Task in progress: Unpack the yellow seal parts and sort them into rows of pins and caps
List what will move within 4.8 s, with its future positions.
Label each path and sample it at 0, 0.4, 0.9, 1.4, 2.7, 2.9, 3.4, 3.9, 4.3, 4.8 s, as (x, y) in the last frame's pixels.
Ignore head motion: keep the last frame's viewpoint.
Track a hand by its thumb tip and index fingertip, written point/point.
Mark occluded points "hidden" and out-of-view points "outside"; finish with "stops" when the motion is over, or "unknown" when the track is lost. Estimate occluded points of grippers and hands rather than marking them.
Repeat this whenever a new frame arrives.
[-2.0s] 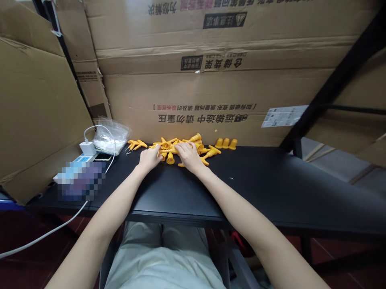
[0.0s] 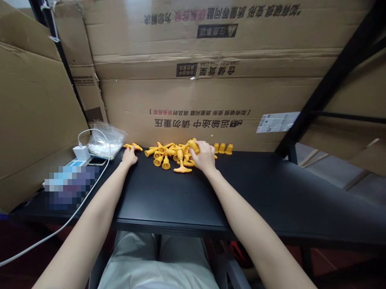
yellow bell-shaped cap: (194, 146) (231, 150) (242, 152) (234, 149) stops
yellow bell-shaped cap: (193, 143) (193, 143) (193, 143) (193, 143) (193, 142) (196, 147) (175, 152) (178, 152) (175, 156) (177, 151)
yellow T-handled pin: hidden hidden hidden hidden (183, 147) (188, 147) (167, 148) (157, 148) (156, 148) (156, 154)
left hand: (134, 156)/(133, 146) (133, 153)/(130, 145) (135, 151)/(132, 146) (139, 153)/(141, 152) (152, 152)/(151, 149) (152, 143)/(150, 138) (168, 156)/(173, 150) (157, 152)/(159, 144) (154, 154)/(158, 145) (157, 158)/(158, 151)
right hand: (192, 148)/(193, 143) (227, 151)/(230, 150) (237, 155)/(241, 152) (234, 155)/(234, 152) (198, 142)/(193, 139) (191, 145)/(187, 142) (169, 147)/(166, 152) (175, 148)/(171, 151) (169, 157)/(170, 157) (177, 153)/(171, 151)

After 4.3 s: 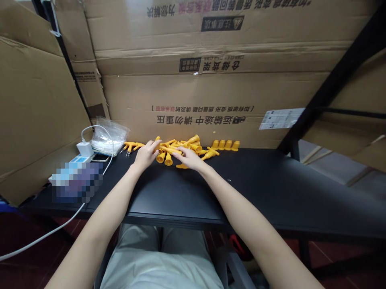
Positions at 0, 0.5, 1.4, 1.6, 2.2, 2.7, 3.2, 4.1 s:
yellow bell-shaped cap: (177, 152) (179, 147) (180, 148) (180, 148) (192, 143) (210, 140) (232, 151) (223, 154)
yellow T-handled pin: (159, 144) (159, 150) (160, 150) (159, 150) (143, 144) (132, 139) (133, 142) (132, 144)
left hand: (157, 150)/(161, 141) (160, 154)/(160, 147) (161, 154)/(161, 146) (160, 153)/(160, 146) (146, 148)/(145, 144) (133, 147)/(136, 140) (137, 149)/(139, 144) (138, 153)/(141, 151)
right hand: (172, 153)/(172, 153) (179, 149)/(174, 147) (182, 149)/(176, 148) (178, 150)/(175, 146) (191, 146)/(189, 142) (206, 141)/(209, 137) (228, 151)/(230, 150) (218, 153)/(217, 151)

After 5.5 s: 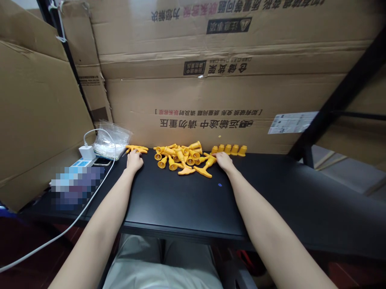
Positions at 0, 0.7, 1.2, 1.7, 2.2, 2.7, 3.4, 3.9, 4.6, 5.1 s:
yellow bell-shaped cap: (210, 161) (210, 161) (211, 158) (219, 138) (184, 155) (183, 157) (186, 155) (188, 154) (187, 154) (195, 153)
yellow T-handled pin: (203, 171) (203, 171) (211, 174) (219, 148) (164, 150) (165, 150) (163, 154) (164, 154) (164, 154) (159, 152)
left hand: (139, 158)/(143, 155) (140, 159)/(143, 155) (139, 158)/(142, 154) (147, 151)/(150, 143) (164, 155)/(168, 145) (163, 155)/(166, 146) (163, 156)/(163, 148) (165, 158)/(164, 149) (165, 158)/(164, 150) (160, 155)/(160, 147)
right hand: (218, 154)/(211, 155) (214, 154)/(215, 155) (208, 156)/(212, 155) (211, 140)/(216, 130) (181, 159)/(179, 159) (180, 159)/(177, 154) (180, 158)/(180, 153) (185, 157)/(183, 154) (184, 156)/(180, 152) (190, 154)/(188, 149)

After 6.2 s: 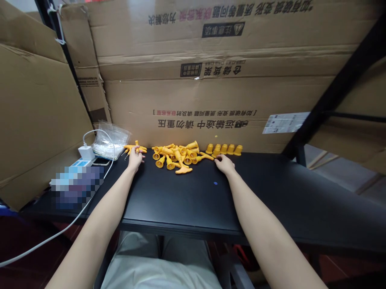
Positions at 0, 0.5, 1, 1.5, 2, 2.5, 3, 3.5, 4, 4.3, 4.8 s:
yellow bell-shaped cap: (218, 159) (214, 151) (210, 152) stops
yellow bell-shaped cap: (195, 160) (195, 160) (195, 160) (195, 160) (195, 160) (195, 160) (187, 161) (178, 155) stops
yellow T-handled pin: (206, 156) (206, 156) (206, 156) (206, 156) (206, 156) (202, 156) (197, 153) (172, 136) (159, 148) (161, 155) (160, 155)
right hand: (216, 159)/(215, 157) (212, 158)/(211, 157) (211, 159)/(211, 156) (211, 160)/(211, 157) (211, 160)/(210, 157) (198, 155)/(197, 158) (194, 153)/(193, 155) (174, 157)/(172, 154) (177, 159)/(173, 150) (180, 158)/(179, 156) (178, 158)/(176, 153)

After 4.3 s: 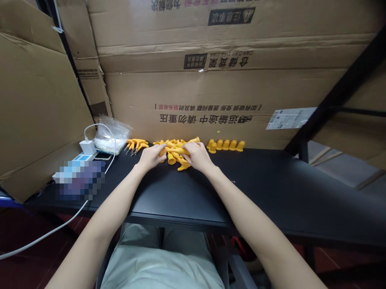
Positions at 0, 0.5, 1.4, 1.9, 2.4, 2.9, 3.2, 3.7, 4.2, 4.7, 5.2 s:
yellow bell-shaped cap: (184, 150) (183, 150) (188, 148) (228, 147) (227, 153) (220, 147) stops
yellow T-handled pin: (163, 150) (162, 150) (160, 151) (152, 147) (145, 143) (140, 140) (133, 138) (137, 139) (139, 142) hidden hidden
yellow bell-shaped cap: hidden hidden hidden hidden hidden hidden hidden (197, 153) (197, 153) (199, 147) (202, 140)
yellow T-handled pin: hidden hidden hidden hidden hidden hidden hidden hidden hidden (188, 141) (185, 132)
left hand: (164, 154)/(167, 145) (162, 154)/(165, 147) (161, 155)/(162, 149) (156, 150)/(155, 145) (149, 148)/(151, 144) (147, 148)/(146, 137) (140, 145)/(140, 138) (139, 148)/(141, 143) (143, 149)/(145, 147) (155, 146)/(159, 140) (160, 148)/(165, 135)
right hand: (182, 154)/(181, 151) (180, 153)/(178, 149) (186, 150)/(183, 147) (224, 146)/(227, 148) (224, 156)/(224, 154) (218, 156)/(216, 152) (218, 156)/(216, 152) (219, 156)/(217, 153) (194, 152)/(198, 155) (197, 149)/(199, 146) (203, 143)/(201, 136)

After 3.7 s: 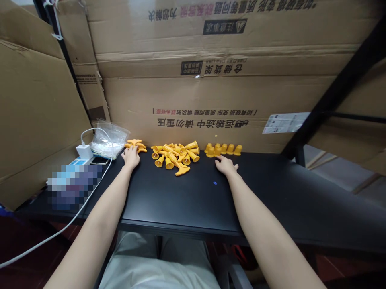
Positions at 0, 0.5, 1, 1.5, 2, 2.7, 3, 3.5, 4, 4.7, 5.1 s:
yellow bell-shaped cap: (195, 158) (195, 158) (197, 152) (199, 144) (184, 150) (181, 152) (181, 153) (181, 152) (183, 152) (232, 152) (227, 155)
yellow T-handled pin: hidden hidden (185, 145) (182, 136) (160, 146) (159, 153) (158, 156) (159, 155) (161, 154) (145, 146) (138, 148)
left hand: (136, 152)/(139, 147) (140, 153)/(142, 151) (152, 151)/(156, 144) (157, 152)/(162, 140) (163, 153)/(165, 142) (160, 156)/(162, 150) (161, 159)/(162, 156) (160, 158)/(161, 153) (163, 157)/(163, 152) (147, 148)/(146, 146) (143, 150)/(143, 147)
right hand: (216, 160)/(215, 157) (191, 156)/(195, 159) (195, 154)/(196, 150) (200, 147)/(198, 140) (184, 153)/(179, 146) (180, 154)/(177, 150) (180, 155)/(176, 151) (179, 156)/(175, 150) (183, 154)/(179, 153) (227, 154)/(230, 154) (226, 161)/(225, 159)

